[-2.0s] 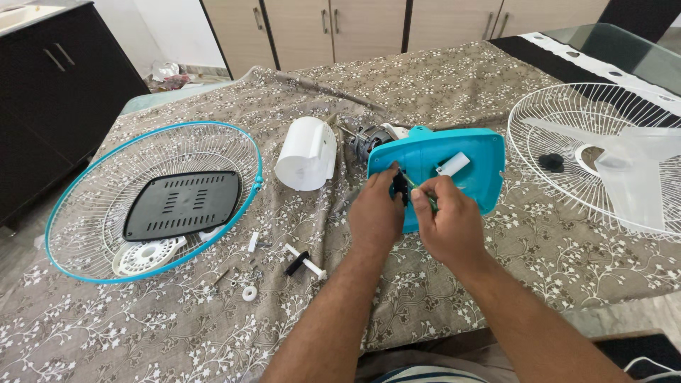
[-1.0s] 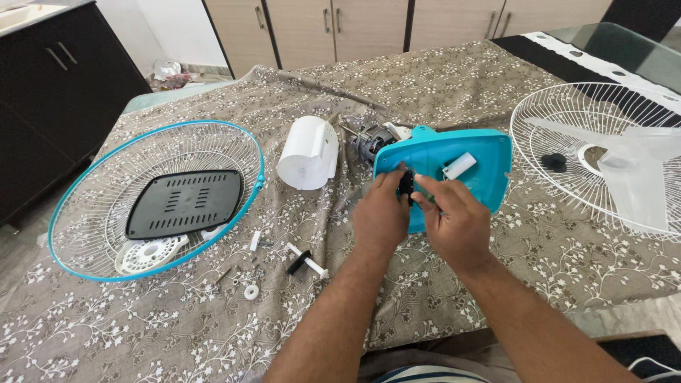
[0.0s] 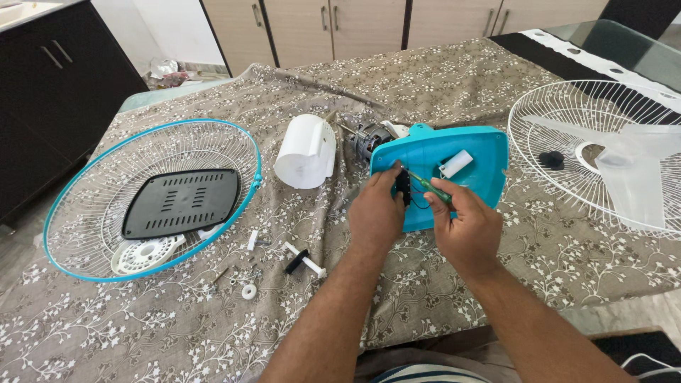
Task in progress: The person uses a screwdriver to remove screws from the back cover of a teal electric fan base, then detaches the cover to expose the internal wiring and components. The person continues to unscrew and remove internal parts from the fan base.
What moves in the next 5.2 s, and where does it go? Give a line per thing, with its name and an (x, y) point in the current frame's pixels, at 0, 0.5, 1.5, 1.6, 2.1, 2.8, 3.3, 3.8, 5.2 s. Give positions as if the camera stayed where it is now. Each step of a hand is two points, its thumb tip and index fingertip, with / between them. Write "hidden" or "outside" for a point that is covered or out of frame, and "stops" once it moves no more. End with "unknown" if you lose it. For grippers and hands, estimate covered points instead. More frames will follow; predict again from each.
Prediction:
green-handled screwdriver: (431, 187) (427, 187) (422, 190) (425, 185) (429, 183) (414, 184) stops
right hand: (425, 196)/(436, 182) (419, 193)/(429, 180) (410, 195)/(421, 174) (416, 190)/(431, 172) (427, 192)/(447, 188) (415, 199)/(416, 195) (407, 205)/(412, 198) (413, 196)/(423, 196) (410, 205)/(413, 198)

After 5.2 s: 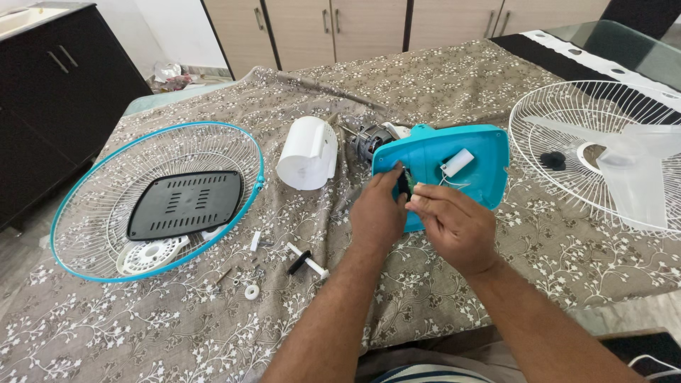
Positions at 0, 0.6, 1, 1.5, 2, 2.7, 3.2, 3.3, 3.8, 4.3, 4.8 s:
green-handled screwdriver: (412, 184) (412, 182) (416, 184) (418, 179) (448, 173) hidden hidden hidden hidden hidden hidden
left hand: (406, 198)/(400, 162) (405, 197)/(398, 163) (404, 198)/(397, 163) (404, 197)/(398, 162) (405, 193)/(397, 162) (404, 178)/(413, 162) (424, 167)/(414, 158) (420, 169)/(418, 156) (419, 168)/(410, 161) (415, 165)/(407, 168) (412, 162)/(403, 170)
right hand: (411, 205)/(415, 199) (425, 200)/(417, 194) (409, 206)/(423, 194) (419, 191)/(428, 184) (454, 174)/(459, 159) (440, 218)/(430, 193) (439, 217)/(431, 195) (439, 218)/(431, 195) (438, 218)/(429, 196) (438, 218)/(428, 196) (433, 222)/(431, 192)

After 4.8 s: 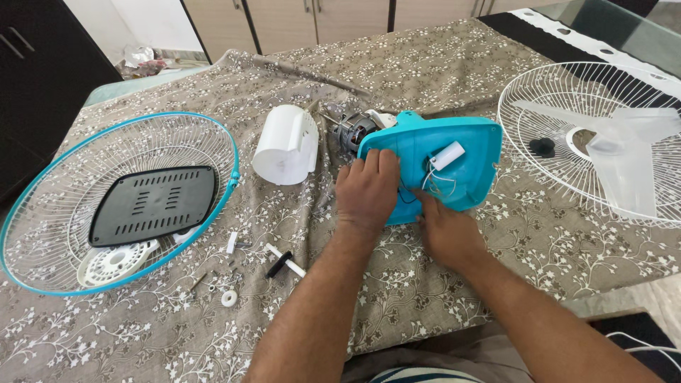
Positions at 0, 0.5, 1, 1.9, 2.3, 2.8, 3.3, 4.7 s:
left hand: (396, 158)/(386, 166) (392, 156)/(380, 161) (392, 155)/(380, 160) (397, 208)/(384, 210) (294, 224)/(286, 233) (233, 263)/(224, 269) (339, 222)/(330, 210) (392, 185)/(380, 176)
right hand: (419, 219)/(417, 188) (418, 227)/(417, 219) (419, 229)/(417, 218) (413, 227)/(418, 214) (414, 227)/(420, 216) (413, 227)/(418, 217) (414, 229)/(419, 218) (405, 238)/(410, 228)

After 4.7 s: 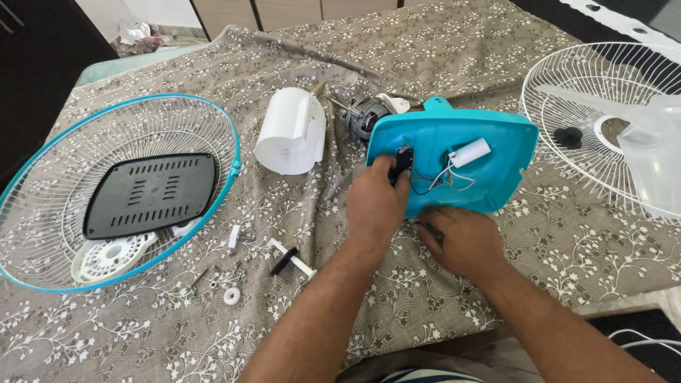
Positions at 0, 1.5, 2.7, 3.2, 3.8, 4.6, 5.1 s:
teal fan base with motor: (451, 163) (450, 148) (445, 152) (452, 156) (445, 159) stops
black push-button switch block: (402, 165) (401, 165) (406, 160) (411, 166) (397, 199) (399, 214) (391, 218)
left hand: (406, 173)/(393, 163) (403, 183)/(392, 157) (367, 181)/(357, 186) (370, 184)/(365, 182) (383, 200)/(369, 190) (404, 215)/(400, 210) (403, 221)/(383, 202)
right hand: (418, 229)/(424, 219) (404, 159)/(406, 160) (394, 161)/(408, 148) (403, 162)/(412, 151) (396, 200)/(411, 180) (438, 205)/(434, 205) (427, 217)/(431, 204)

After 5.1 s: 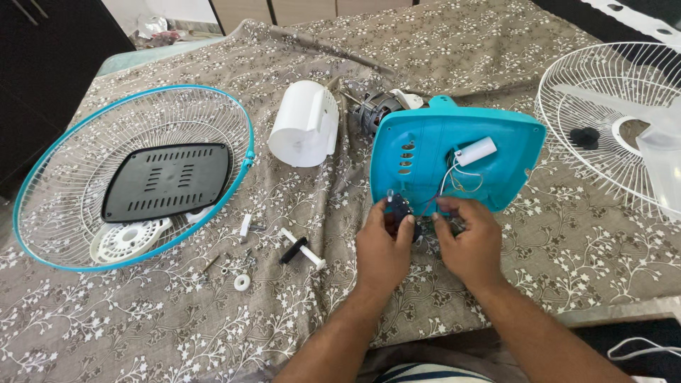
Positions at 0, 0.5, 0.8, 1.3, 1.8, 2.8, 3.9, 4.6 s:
left hand: (412, 217)/(392, 198) (424, 236)/(402, 187) (421, 234)/(396, 190) (416, 236)/(403, 198) (418, 236)/(404, 200) (414, 239)/(401, 200) (416, 237)/(400, 199) (413, 237)/(396, 191)
right hand: (436, 214)/(440, 201) (427, 220)/(426, 208) (427, 215)/(421, 203) (420, 214)/(420, 206) (419, 215)/(421, 208) (417, 217)/(419, 211) (466, 200)/(476, 195) (416, 205)/(414, 199)

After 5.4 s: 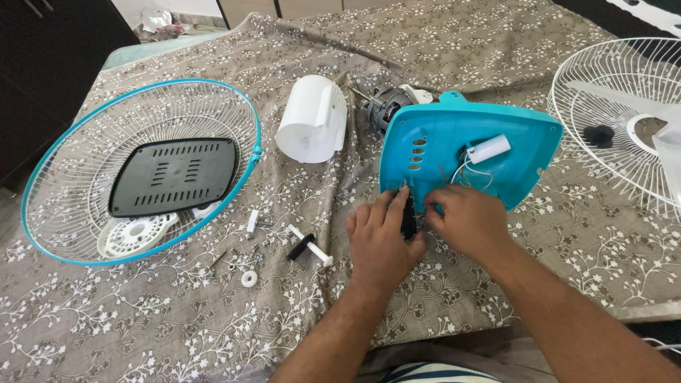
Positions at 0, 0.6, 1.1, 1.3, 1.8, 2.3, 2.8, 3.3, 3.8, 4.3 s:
black push-button switch block: (409, 215) (408, 212) (416, 213) (417, 214) (413, 215) (409, 212) (379, 220) (252, 255) stops
left hand: (420, 238)/(405, 190) (428, 236)/(398, 186) (432, 245)/(407, 187) (434, 244)/(405, 188) (430, 238)/(402, 189) (429, 237)/(396, 187) (398, 249)/(365, 190) (276, 276)/(236, 226) (275, 283)/(237, 239) (270, 277)/(236, 241)
right hand: (427, 207)/(427, 200) (461, 212)/(461, 202) (434, 220)/(429, 207) (431, 221)/(430, 212) (433, 225)/(434, 219) (449, 226)/(447, 216) (413, 229)/(411, 215) (348, 256)/(341, 237) (297, 293)/(276, 269) (302, 300)/(278, 265)

